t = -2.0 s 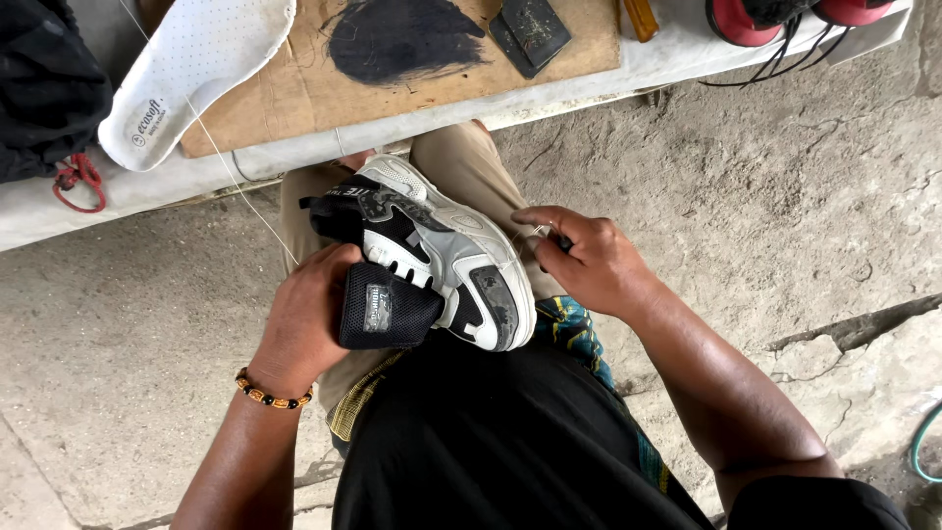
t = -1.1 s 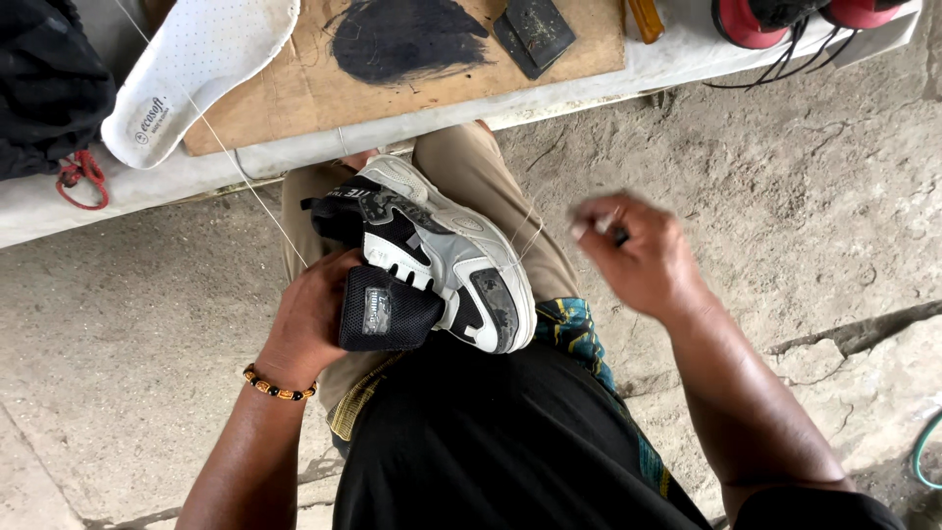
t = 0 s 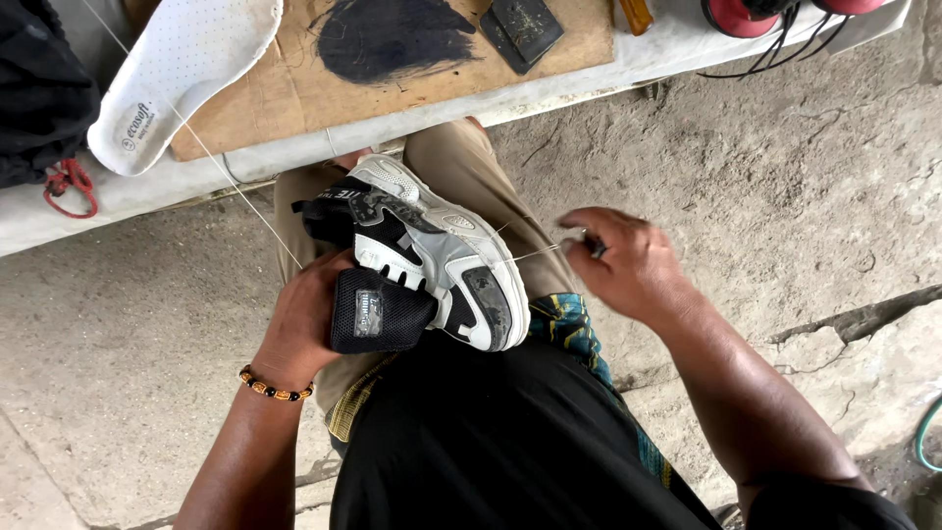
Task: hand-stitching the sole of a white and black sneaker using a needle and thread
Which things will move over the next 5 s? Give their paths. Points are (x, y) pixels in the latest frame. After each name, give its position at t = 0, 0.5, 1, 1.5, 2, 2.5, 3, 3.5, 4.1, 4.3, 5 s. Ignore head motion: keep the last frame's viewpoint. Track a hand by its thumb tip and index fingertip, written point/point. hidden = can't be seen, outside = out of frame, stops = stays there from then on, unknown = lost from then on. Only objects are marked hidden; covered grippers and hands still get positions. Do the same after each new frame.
stitching awl with red and black handle: (587, 244) (549, 268) (600, 239) (584, 308) (538, 282) (600, 255) (568, 291) (557, 286) (547, 277) (545, 281) (542, 261)
white thread: (235, 187) (235, 188) (236, 191) (232, 197) (220, 202) (306, 254) (296, 190) (300, 189) (307, 182) (300, 193) (353, 265)
left hand: (386, 315)/(374, 278) (386, 315)/(377, 273) (385, 313)/(376, 274) (366, 289)/(357, 266) (333, 258)/(296, 282) (293, 273)/(265, 250) (440, 306)/(377, 304) (425, 279)/(382, 313) (456, 281)/(406, 308) (462, 313)/(409, 337) (360, 294)/(323, 311)
right hand: (571, 236)/(560, 222) (530, 264)/(521, 259) (588, 235)/(578, 216) (585, 276)/(568, 303) (492, 292)/(530, 280) (555, 254)/(552, 244) (524, 291)/(523, 265) (521, 287)/(515, 262) (516, 282)/(513, 269) (517, 281)/(515, 264) (508, 286)/(513, 247)

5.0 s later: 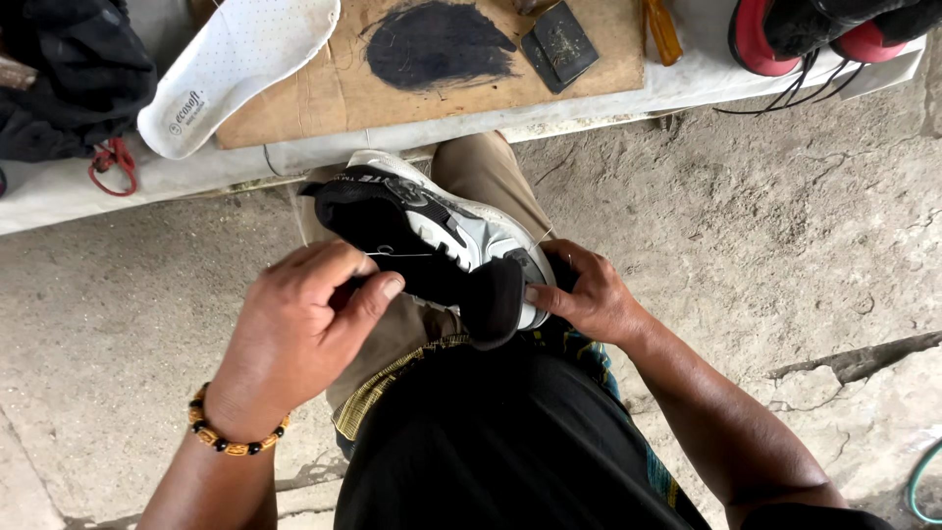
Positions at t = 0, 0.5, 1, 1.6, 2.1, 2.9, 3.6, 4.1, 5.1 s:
white and black sneaker: (442, 238) (442, 239) (427, 254) (434, 251) (430, 258) stops
stitching awl with red and black handle: (564, 271) (564, 269) (556, 293) (557, 291) (559, 302) stops
white thread: (395, 255) (377, 292) (315, 219) (315, 179) (326, 195) (316, 178) stops
left hand: (399, 284)/(361, 298) (505, 454)/(472, 448) (411, 288)/(391, 303) (396, 277)/(389, 265) (485, 335)/(484, 306) (443, 318)/(474, 299) (467, 312)/(474, 308) (472, 310)/(476, 304) (465, 315)/(470, 304)
right hand: (529, 292)/(534, 256) (530, 291)/(533, 257) (514, 327)/(529, 269) (519, 313)/(531, 263) (520, 324)/(525, 274) (558, 310)/(542, 279) stops

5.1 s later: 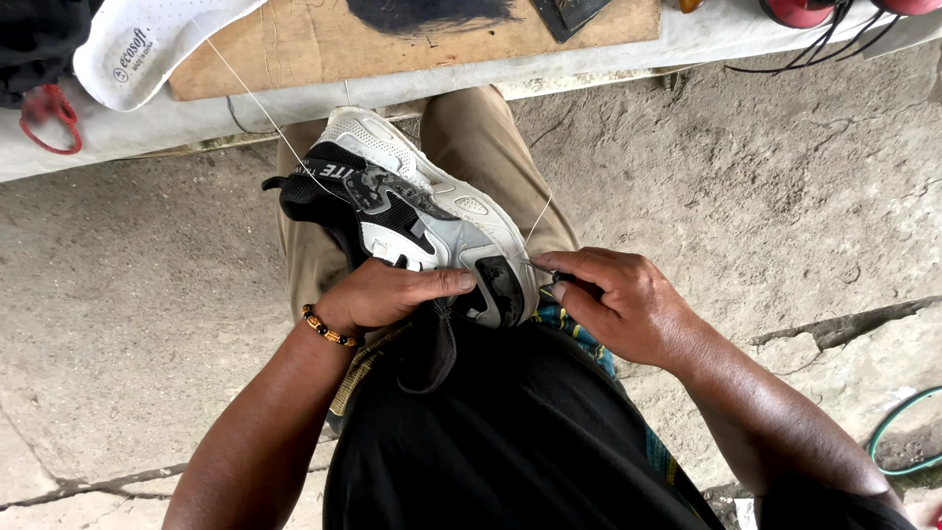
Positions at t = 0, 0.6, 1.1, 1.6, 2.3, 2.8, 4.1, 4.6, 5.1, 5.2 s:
left hand: (456, 290)/(461, 278) (457, 287)/(458, 268) (464, 283)/(465, 261) (464, 281)/(464, 266) (475, 274)/(477, 254) (473, 275)/(474, 260) (469, 283)/(479, 271) (431, 294)/(482, 269) (452, 287)/(469, 266) (454, 287)/(469, 266)

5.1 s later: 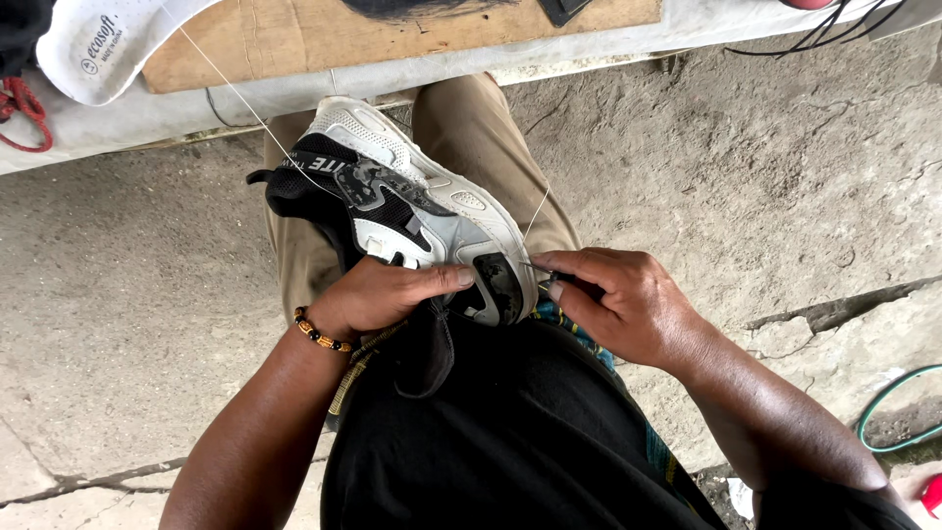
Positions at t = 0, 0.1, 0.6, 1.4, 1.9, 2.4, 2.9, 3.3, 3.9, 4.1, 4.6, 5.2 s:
white and black sneaker: (406, 216) (406, 217) (406, 218) (406, 221) (411, 219) (407, 217) (397, 229) (398, 222) (408, 224) (405, 240) (424, 250) (422, 270)
stitching awl with red and black handle: (556, 275) (554, 275) (553, 278) (516, 275) (544, 274) (546, 258) (525, 276) (532, 267) (543, 254) (546, 265) (566, 251) (566, 261)
white thread: (269, 132) (269, 133) (271, 133) (274, 132) (276, 135) (277, 130) (255, 136) (257, 126) (289, 134) (284, 155) (297, 164) (289, 187)
left hand: (449, 285)/(465, 262) (451, 285)/(466, 262) (476, 269)/(486, 258) (463, 292)/(464, 270) (507, 282)/(474, 272) (497, 261)/(470, 263) (484, 282)/(488, 280) (488, 283)/(498, 267) (465, 261)/(467, 241) (472, 265)/(447, 309) (500, 275)/(463, 321) (496, 303)/(469, 345)
right hand: (555, 280)/(538, 256) (555, 281)/(538, 257) (554, 279)/(535, 259) (530, 283)/(536, 281) (538, 276)/(534, 271) (560, 265)/(531, 266) (532, 285)/(535, 278) (526, 278)/(523, 274) (528, 264)/(529, 244) (529, 277)/(528, 254) (548, 265)/(544, 240) (546, 278)/(543, 252)

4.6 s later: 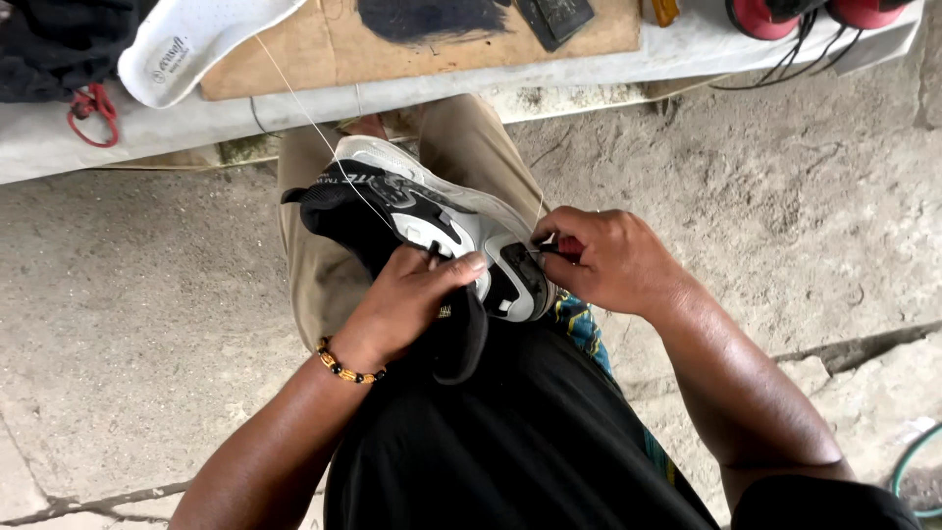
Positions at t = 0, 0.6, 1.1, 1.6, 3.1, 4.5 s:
white thread: (327, 150) (319, 167) (330, 167) (341, 158) (285, 151) (351, 224)
left hand: (497, 254)/(463, 299) (492, 280)/(468, 321) (503, 292)/(470, 330) (347, 213)/(345, 220) (452, 270)/(444, 264) (304, 209)/(273, 238)
right hand: (543, 259)/(539, 237) (541, 272)/(539, 249) (549, 276)/(543, 252) (549, 244)/(544, 228) (539, 260)/(550, 246) (529, 280)/(545, 236)

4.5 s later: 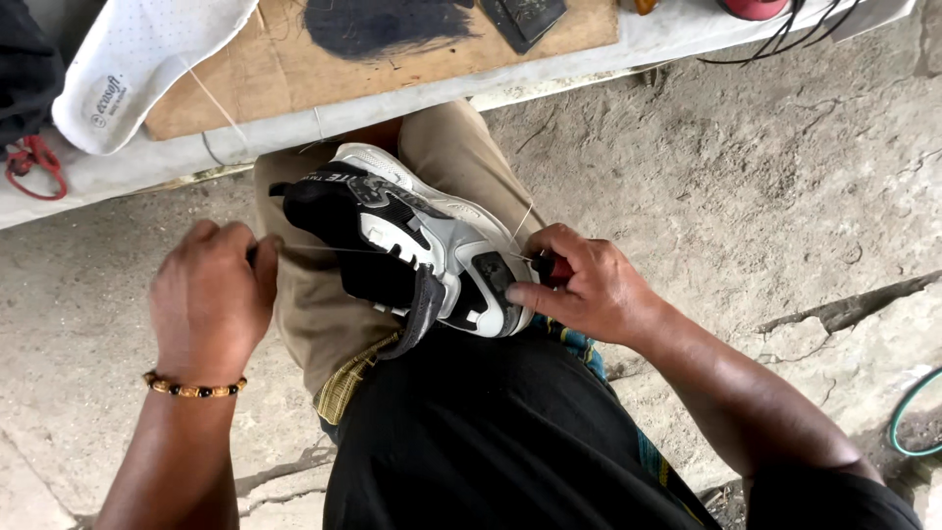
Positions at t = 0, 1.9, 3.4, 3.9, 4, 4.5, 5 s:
stitching awl with red and black handle: (551, 266) hidden (589, 288) (546, 267) (545, 267) (612, 251) (559, 282)
white thread: (324, 249) (590, 224) (272, 151) (277, 148) (280, 149) (270, 147) (309, 246)
left hand: (272, 240)/(242, 274) (338, 265)/(324, 259) (369, 283)/(374, 257) (368, 256)/(323, 261) (344, 249)/(297, 264) (412, 254)/(359, 298) (454, 288)/(420, 311)
right hand: (514, 298)/(528, 249) outside (576, 245)/(517, 236) (503, 279)/(547, 268) (502, 275)/(544, 267) (571, 258)/(587, 236) (546, 291)/(534, 260)

